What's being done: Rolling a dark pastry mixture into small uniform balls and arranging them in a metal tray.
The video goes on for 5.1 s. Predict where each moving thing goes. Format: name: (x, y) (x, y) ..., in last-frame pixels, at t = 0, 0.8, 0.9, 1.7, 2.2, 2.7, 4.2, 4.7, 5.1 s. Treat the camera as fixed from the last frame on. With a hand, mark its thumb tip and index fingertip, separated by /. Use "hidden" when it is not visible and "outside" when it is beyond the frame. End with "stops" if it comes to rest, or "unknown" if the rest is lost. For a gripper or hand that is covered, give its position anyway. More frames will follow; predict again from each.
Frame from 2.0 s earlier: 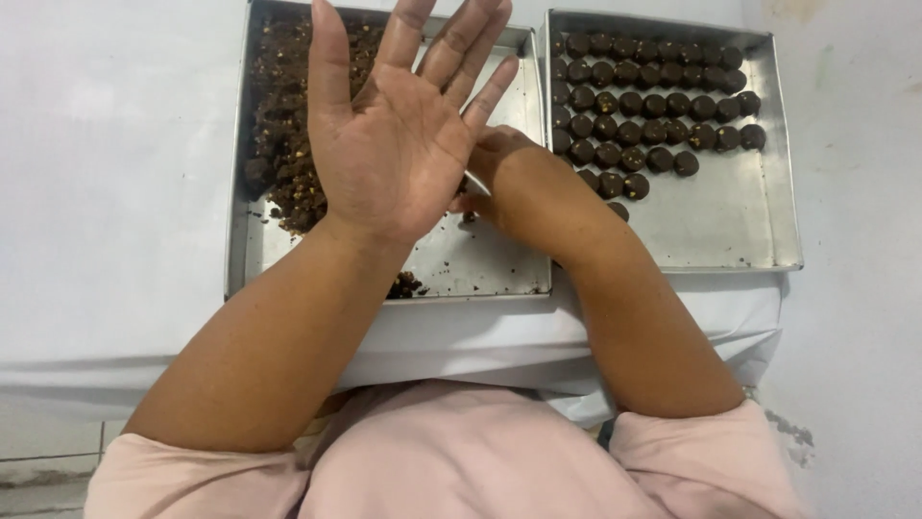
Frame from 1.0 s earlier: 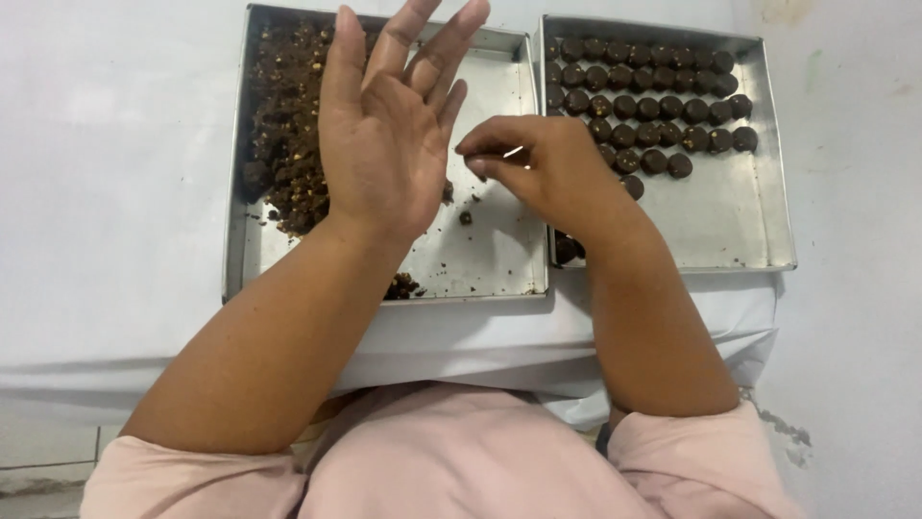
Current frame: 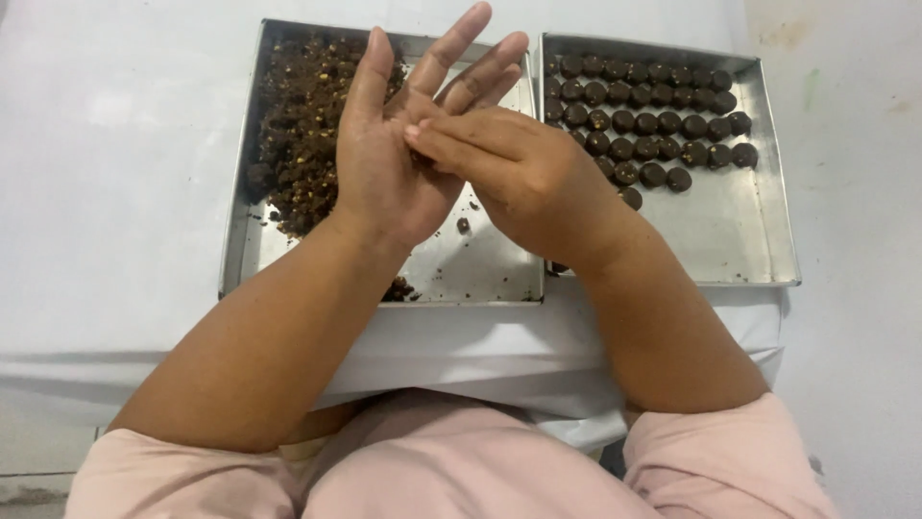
dark pastry ball with nut flecks: (425, 156) (437, 170) (446, 150) (443, 155) (437, 167) hidden hidden (421, 128) (416, 134)
left hand: (374, 36)/(485, 20) (381, 36)/(501, 33) (375, 38)/(481, 21) (370, 42)/(480, 21) (369, 43)/(480, 22) (365, 33)/(495, 20) (375, 46)/(491, 24) (313, 28)/outside (328, 25)/outside
right hand: (447, 159)/(419, 142) (441, 165)/(419, 152) (437, 163)/(426, 130) (430, 180)/(430, 141) (446, 166)/(426, 151) (414, 199)/(390, 120) (405, 232)/(387, 130) (439, 173)/(426, 92) (422, 189)/(419, 109)

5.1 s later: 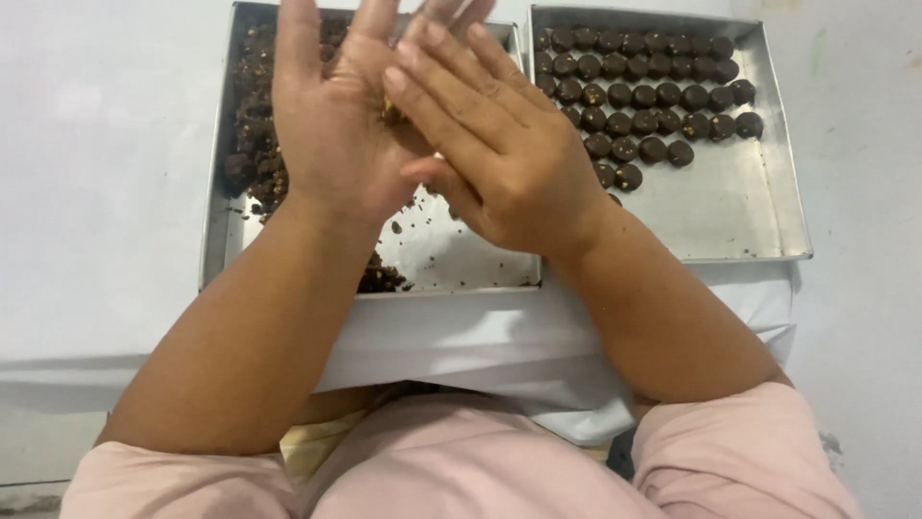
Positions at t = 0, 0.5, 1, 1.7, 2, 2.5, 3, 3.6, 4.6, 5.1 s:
left hand: outside (313, 6)/outside (360, 11)/outside (340, 13)/outside (311, 3)/outside (336, 20)/outside outside (341, 51)/outside outside outside
right hand: (403, 167)/(394, 78) (380, 257)/(349, 172) (375, 215)/(354, 115) (362, 243)/(337, 150) (383, 262)/(350, 181) (370, 226)/(349, 115) (415, 177)/(402, 80) (370, 242)/(342, 143) (421, 176)/(385, 86) (406, 189)/(376, 121)

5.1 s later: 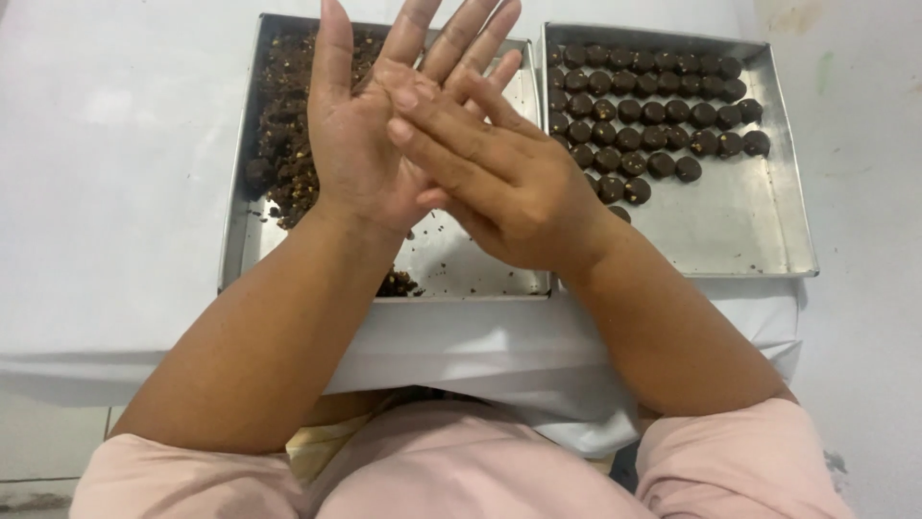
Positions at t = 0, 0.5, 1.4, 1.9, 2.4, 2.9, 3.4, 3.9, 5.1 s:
dark pastry ball with nut flecks: (410, 130) (410, 130) (398, 136) (406, 130) (431, 148) (411, 128) (403, 134) (417, 136) (426, 158)
left hand: (326, 10)/outside (316, 12)/outside (320, 15)/outside (315, 15)/outside (352, 14)/outside (308, 9)/outside (312, 7)/outside (308, 9)/outside (359, 11)/outside
right hand: (426, 193)/(399, 127) (458, 174)/(415, 86) (429, 181)/(391, 106) (512, 123)/(473, 59) (434, 162)/(423, 122) (448, 181)/(429, 105) (449, 180)/(397, 109) (472, 153)/(453, 70) (440, 166)/(405, 140)

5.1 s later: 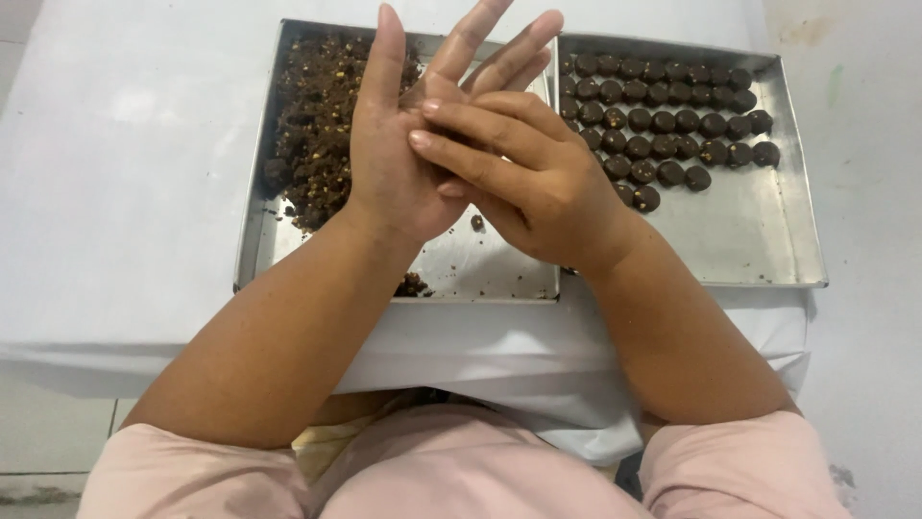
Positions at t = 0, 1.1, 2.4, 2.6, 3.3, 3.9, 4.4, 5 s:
dark pastry ball with nut flecks: (439, 161) hidden hidden hidden (674, 201) (693, 191) (755, 190) (677, 193)
left hand: (380, 18)/outside (372, 24)/(493, 1) (351, 20)/outside (354, 20)/outside (354, 19)/outside (355, 20)/outside (349, 20)/outside (361, 22)/outside
right hand: (453, 169)/(421, 143) (464, 162)/(425, 145) (594, 83)/(625, 35) (676, 106)/(690, 79) (685, 183)/(689, 173) (686, 190)/(709, 168) (760, 200)/(781, 166) (740, 191)/(737, 166)

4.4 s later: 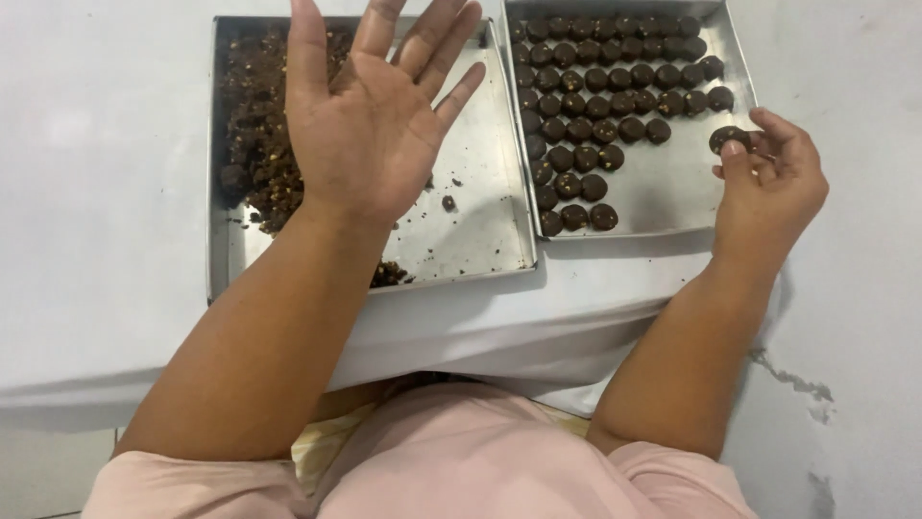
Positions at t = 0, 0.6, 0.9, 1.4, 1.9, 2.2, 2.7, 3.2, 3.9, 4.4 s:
dark pastry ball with nut flecks: (729, 141) (653, 153) stops
left hand: (301, 12)/outside (315, 12)/outside (308, 9)/outside (301, 1)/outside outside outside outside stops
right hand: (735, 151)/(751, 114) (715, 144)/(709, 119) (523, 199)/(482, 157) (442, 194)/(419, 195) (413, 211)/(410, 224) (411, 217)/(407, 232) (422, 186)/(411, 179) (435, 183)/(419, 182) (418, 184)/(404, 170) (437, 193)/(420, 179)

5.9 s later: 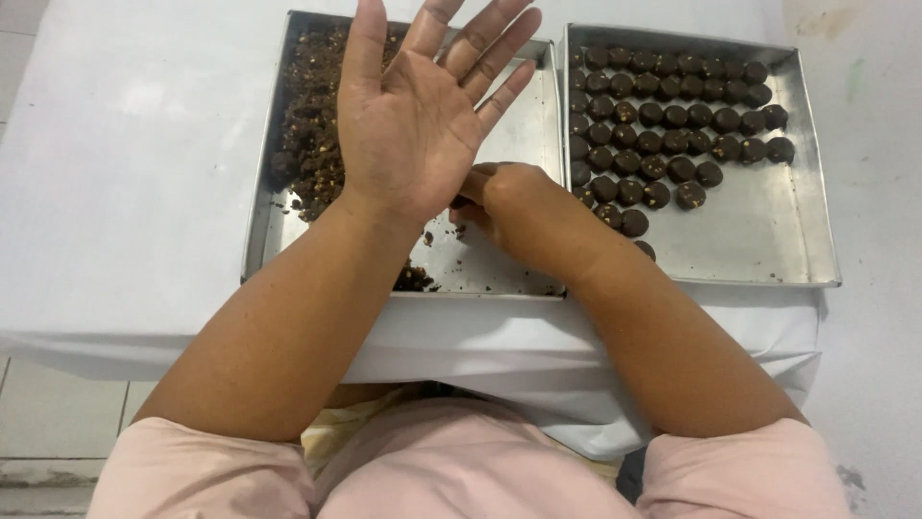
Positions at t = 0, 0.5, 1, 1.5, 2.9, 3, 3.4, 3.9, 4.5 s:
lump of dark pastry mixture: (461, 202) (471, 189) (471, 188) (469, 193) (475, 172) (473, 176) (471, 186) (474, 183) (457, 155)
left hand: (370, 6)/outside (371, 7)/outside (374, 11)/outside (372, 10)/outside (372, 10)/outside (372, 11)/outside (372, 10)/outside (372, 6)/outside (433, 26)/(510, 22)
right hand: (457, 212)/(456, 200) (453, 198)/(443, 183) (445, 211)/(436, 180) (481, 200)/(456, 184) (462, 184)/(456, 150) (466, 187)/(458, 163) (467, 192)/(458, 188) (463, 192)/(464, 182) (466, 171)/(455, 130)

